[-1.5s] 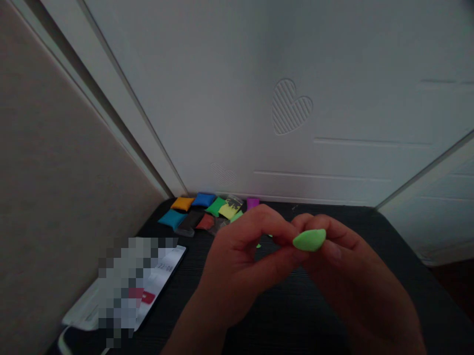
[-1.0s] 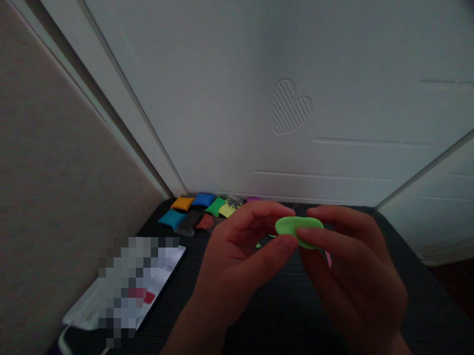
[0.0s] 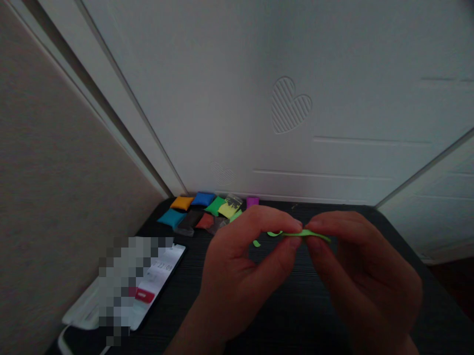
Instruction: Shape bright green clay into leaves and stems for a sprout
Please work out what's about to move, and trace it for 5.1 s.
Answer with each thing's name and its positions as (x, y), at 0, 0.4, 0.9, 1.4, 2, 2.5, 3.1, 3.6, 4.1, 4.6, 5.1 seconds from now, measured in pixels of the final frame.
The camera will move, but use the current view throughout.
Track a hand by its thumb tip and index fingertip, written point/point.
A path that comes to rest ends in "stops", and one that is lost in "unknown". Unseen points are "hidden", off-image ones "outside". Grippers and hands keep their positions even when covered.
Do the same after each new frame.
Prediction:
bright green clay leaf: (306, 234) (310, 245) (317, 251) (316, 248) (313, 244) (314, 240) (303, 227) (300, 224) (288, 219) (293, 213) (293, 225)
left hand: (295, 244)/(305, 235) (301, 253)/(324, 244) (307, 260)/(329, 249) (303, 258)/(319, 248) (300, 257)/(314, 238) (296, 255)/(315, 232) (288, 234)/(299, 229) (288, 228)/(295, 226) (280, 217)/(284, 218) (254, 203)/(263, 193) (269, 200)/(271, 200)
right hand: (313, 245)/(313, 231) (314, 255)/(314, 244) (322, 258)/(322, 244) (321, 261)/(322, 242) (319, 255)/(324, 240) (316, 248)/(320, 234) (308, 243)/(310, 224) (303, 238)/(303, 219) (298, 241)/(300, 207) (303, 234)/(303, 203) (300, 234)/(297, 222)

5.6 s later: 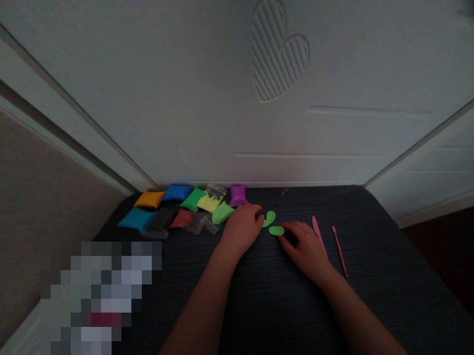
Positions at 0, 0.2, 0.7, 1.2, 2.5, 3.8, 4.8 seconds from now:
bright green clay leaf: (276, 231) (277, 230) (280, 228) (279, 227) (288, 231) (294, 223) (299, 227)
joined pair of green clay leaves: (269, 219) (267, 219) (266, 221) (265, 222) (250, 275) stops
left hand: (262, 216)/(263, 209) (265, 221)/(265, 215) (263, 221)/(263, 225) (261, 219)/(263, 220) (270, 268)/(272, 217) (264, 237)/(272, 228) (266, 242)/(272, 231)

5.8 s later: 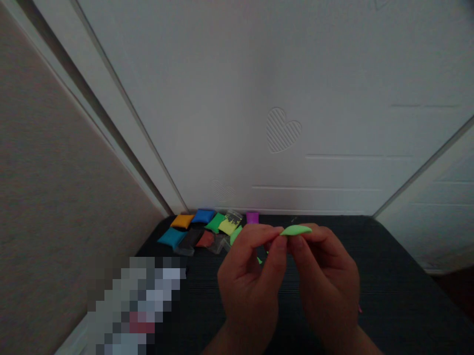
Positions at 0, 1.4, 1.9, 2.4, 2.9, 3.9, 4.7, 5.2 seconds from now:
bright green clay leaf: (296, 231) (299, 227) (295, 222) (296, 221) (298, 222) (295, 221) (289, 223) (287, 224)
left hand: (279, 242)/(282, 234) (282, 237)/(282, 231) (279, 235)/(276, 227) (278, 234)/(275, 227) (280, 233)/(284, 228) (278, 232)/(280, 229) (275, 230)/(277, 225) (277, 232)/(275, 226)
right hand: (292, 242)/(294, 242) (291, 237)/(289, 237) (289, 236)/(289, 235) (289, 236)/(288, 233) (292, 235)/(293, 232) (291, 235)/(293, 236) (286, 240)/(283, 236) (288, 239)/(286, 234)

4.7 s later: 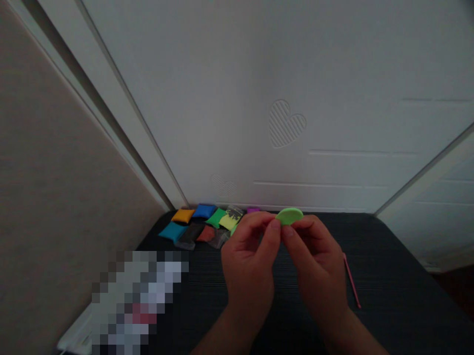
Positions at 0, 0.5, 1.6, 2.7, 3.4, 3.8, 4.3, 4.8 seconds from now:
bright green clay leaf: (290, 216) (288, 217) (295, 241) (305, 274) (314, 281) (312, 278) stops
left hand: (276, 222)/(278, 218) (277, 224)/(276, 219) (279, 243)/(276, 216) (284, 269)/(289, 258) (297, 281)/(301, 271) (294, 279)/(296, 267) (301, 284)/(299, 267) (300, 286)/(299, 270)
right hand: (286, 233)/(283, 229) (289, 232)/(287, 227) (293, 243)/(299, 228) (310, 277)/(317, 266) (313, 282)/(319, 270) (311, 278)/(319, 264) (312, 279)/(314, 265) (310, 279)/(314, 262)

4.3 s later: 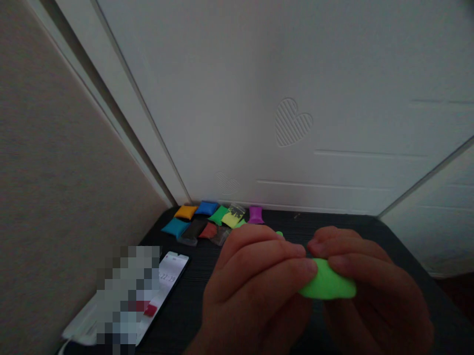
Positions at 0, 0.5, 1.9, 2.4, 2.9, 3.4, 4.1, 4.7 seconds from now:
bright green clay leaf: (326, 281) (324, 281) (283, 241) (285, 232) (285, 231) (283, 226) (282, 228) (288, 245)
left hand: (313, 286)/(313, 268) (313, 288)/(314, 272) (286, 237)/(291, 239) (285, 231)/(291, 229) (282, 233)/(289, 223) (287, 230)/(292, 222) (288, 231)/(283, 223) (293, 246)/(282, 239)
right hand: (324, 281)/(330, 267) (321, 281)/(330, 264) (290, 261)/(286, 226) (289, 251)/(287, 218) (296, 243)/(289, 216) (293, 243)/(287, 217) (293, 249)/(286, 223) (288, 264)/(278, 233)

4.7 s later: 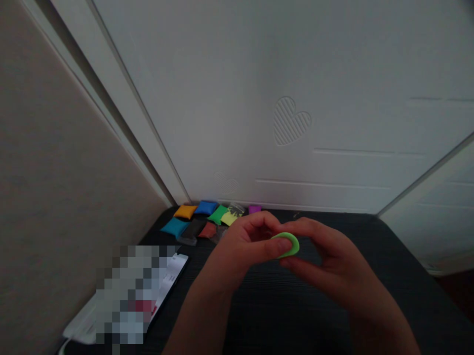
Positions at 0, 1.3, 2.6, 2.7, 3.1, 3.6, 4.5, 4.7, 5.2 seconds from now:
bright green clay leaf: (287, 244) (282, 250) (283, 243) (283, 242) (280, 247) (282, 247) (291, 230) (296, 226) (301, 251)
left hand: (291, 244)/(281, 237) (291, 255)/(285, 225) (279, 239)/(282, 219) (284, 243)/(284, 219) (281, 247)/(280, 225) (283, 245)/(281, 222) (268, 214)/(274, 208) (264, 212)/(269, 205) (289, 230)/(286, 225)
right hand: (287, 262)/(276, 231) (276, 260)/(264, 254) (277, 250)/(269, 240) (275, 247)/(267, 237) (273, 250)/(266, 244) (269, 254)/(265, 248) (279, 238)/(277, 224) (288, 235)/(285, 225) (301, 256)/(296, 248)

